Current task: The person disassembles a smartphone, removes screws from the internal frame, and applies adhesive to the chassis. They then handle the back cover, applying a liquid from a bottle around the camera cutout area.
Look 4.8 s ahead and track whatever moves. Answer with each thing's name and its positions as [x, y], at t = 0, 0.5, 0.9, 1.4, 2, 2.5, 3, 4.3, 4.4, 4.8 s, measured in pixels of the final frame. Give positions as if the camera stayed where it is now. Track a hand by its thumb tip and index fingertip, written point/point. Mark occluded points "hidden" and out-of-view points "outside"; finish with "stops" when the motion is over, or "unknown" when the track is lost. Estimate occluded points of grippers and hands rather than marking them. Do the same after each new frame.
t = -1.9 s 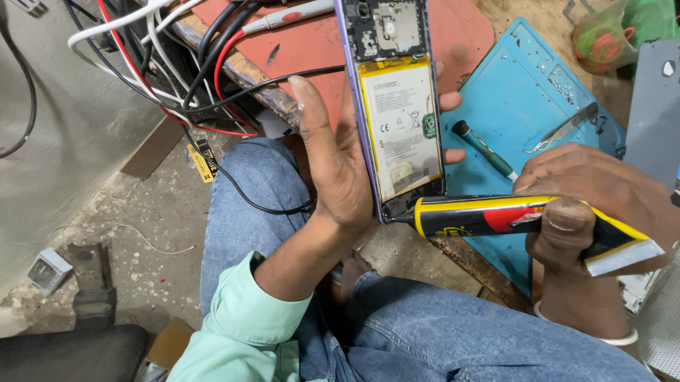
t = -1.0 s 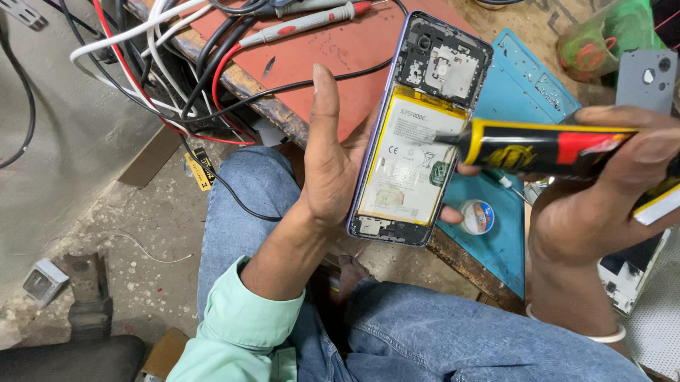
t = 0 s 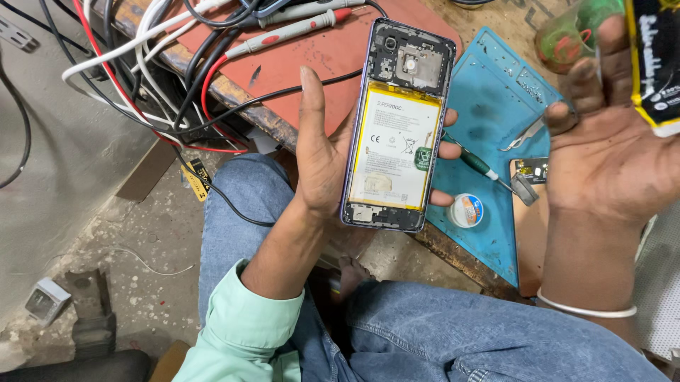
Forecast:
open purple smartphone with exposed battery: [398, 127] [401, 127] [405, 123] [406, 123] [404, 119] [395, 113] [396, 95] [416, 64] stops
black and yellow glue tube: [657, 53] [594, 55] [559, 16] [534, 15] stops
gray phone back cover: hidden hidden hidden hidden [623, 111] [522, 78] [611, 75] [478, 113] [465, 133] [454, 154]
left hand: [297, 78]/[427, 84] [305, 76]/[433, 83] [308, 72]/[437, 81] [309, 75]/[442, 78] [308, 72]/[439, 76] [321, 78]/[424, 74] [396, 50]/[402, 59] [463, 93]/[457, 72] [481, 102]/[491, 114] [394, 90]/[482, 97]
right hand: outside/[633, 74] [639, 40]/[621, 15] outside/[579, 3] [579, 88]/[619, 59] [592, 130]/[672, 79] [554, 75]/[571, 50] [661, 67]/[655, 44] [496, 131]/[504, 112] [492, 151]/[498, 129] [630, 114]/[644, 103]

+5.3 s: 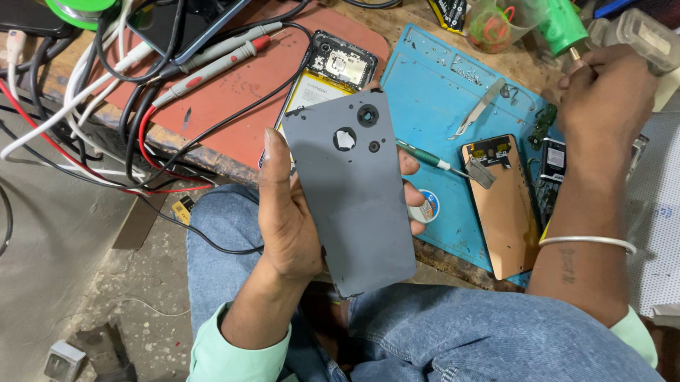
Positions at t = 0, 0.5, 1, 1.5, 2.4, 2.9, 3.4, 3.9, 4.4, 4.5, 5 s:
gray phone back cover: [353, 193] [351, 197] [335, 199] [330, 197] [294, 199] [252, 186] [264, 176] [249, 183] [252, 182] [254, 180] [248, 179]
green rotary glue remover tool: [555, 19] [605, 9] [562, 38] hidden [382, 140] [347, 177] [334, 185] [337, 186] [338, 181] [336, 178] [343, 171]
left hand: [262, 139]/[384, 132] [263, 144]/[383, 135] [237, 144]/[371, 134] [232, 143]/[359, 134] [209, 137]/[295, 81] [166, 160]/[208, 67] [212, 142]/[198, 66] [118, 161]/[204, 70] [140, 152]/[206, 69] [140, 152]/[208, 71] [122, 150]/[213, 70]
right hand: [592, 70]/[579, 70] [607, 53]/[617, 27] [651, 55]/[636, 58] [636, 76]/[595, 90] [431, 133]/[466, 61] [373, 196]/[359, 130] [369, 189]/[362, 132] [371, 192]/[364, 138] [365, 188]/[362, 134] [368, 186]/[366, 133] [371, 173]/[376, 119]

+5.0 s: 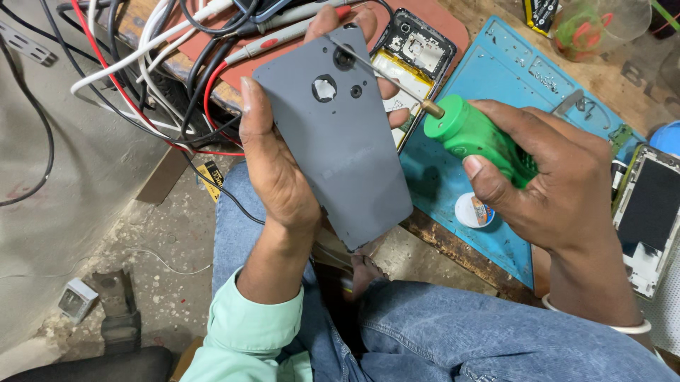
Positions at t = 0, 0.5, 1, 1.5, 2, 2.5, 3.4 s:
gray phone back cover: [338, 140] [330, 135] [308, 131] [319, 152] [270, 129] [415, 187] [256, 138]
green rotary glue remover tool: [483, 140] [487, 135] [463, 168] [448, 195] [473, 172] [552, 139] [472, 151]
left hand: [239, 82]/[326, 23] [231, 91]/[316, 25] [194, 77]/[286, 19] [237, 54]/[327, 25] [136, 160]/[172, 58] [240, 294]/[245, 32] [201, 128]/outside
right hand: [460, 158]/[475, 104] [465, 151]/[482, 103] [465, 193]/[459, 137] [442, 219]/[425, 169] [481, 174]/[458, 149] [626, 143]/[531, 123] [452, 170]/[463, 116]

